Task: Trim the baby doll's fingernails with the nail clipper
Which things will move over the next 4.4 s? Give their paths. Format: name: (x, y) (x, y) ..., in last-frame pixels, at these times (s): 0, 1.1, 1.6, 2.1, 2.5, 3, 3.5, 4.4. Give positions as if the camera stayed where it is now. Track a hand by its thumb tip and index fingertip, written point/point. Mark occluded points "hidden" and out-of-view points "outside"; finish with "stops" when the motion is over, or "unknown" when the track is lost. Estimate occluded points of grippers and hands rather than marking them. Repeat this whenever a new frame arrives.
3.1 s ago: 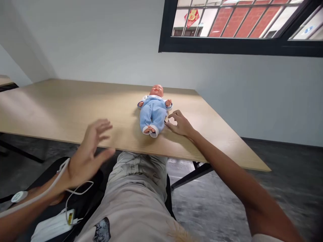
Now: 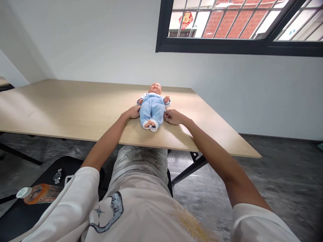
right hand: (165, 119)/(166, 118) (165, 119)/(166, 118) (165, 119)/(166, 118) (165, 119)/(166, 118) (165, 119)/(166, 118) (165, 119)/(167, 118) (165, 119)/(167, 118) (167, 101)/(171, 104)

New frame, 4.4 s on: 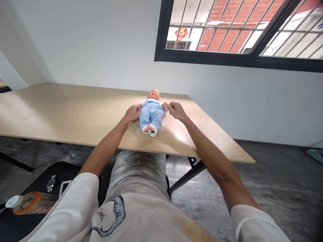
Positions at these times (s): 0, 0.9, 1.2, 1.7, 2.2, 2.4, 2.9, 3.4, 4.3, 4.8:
left hand: (140, 112)/(139, 112) (154, 108)/(154, 109) (151, 106)/(151, 108) (154, 104)/(157, 101) stops
right hand: (165, 106)/(169, 109) (152, 100)/(157, 102) (147, 100)/(152, 103) (148, 108)/(145, 106) (150, 109)/(145, 107) stops

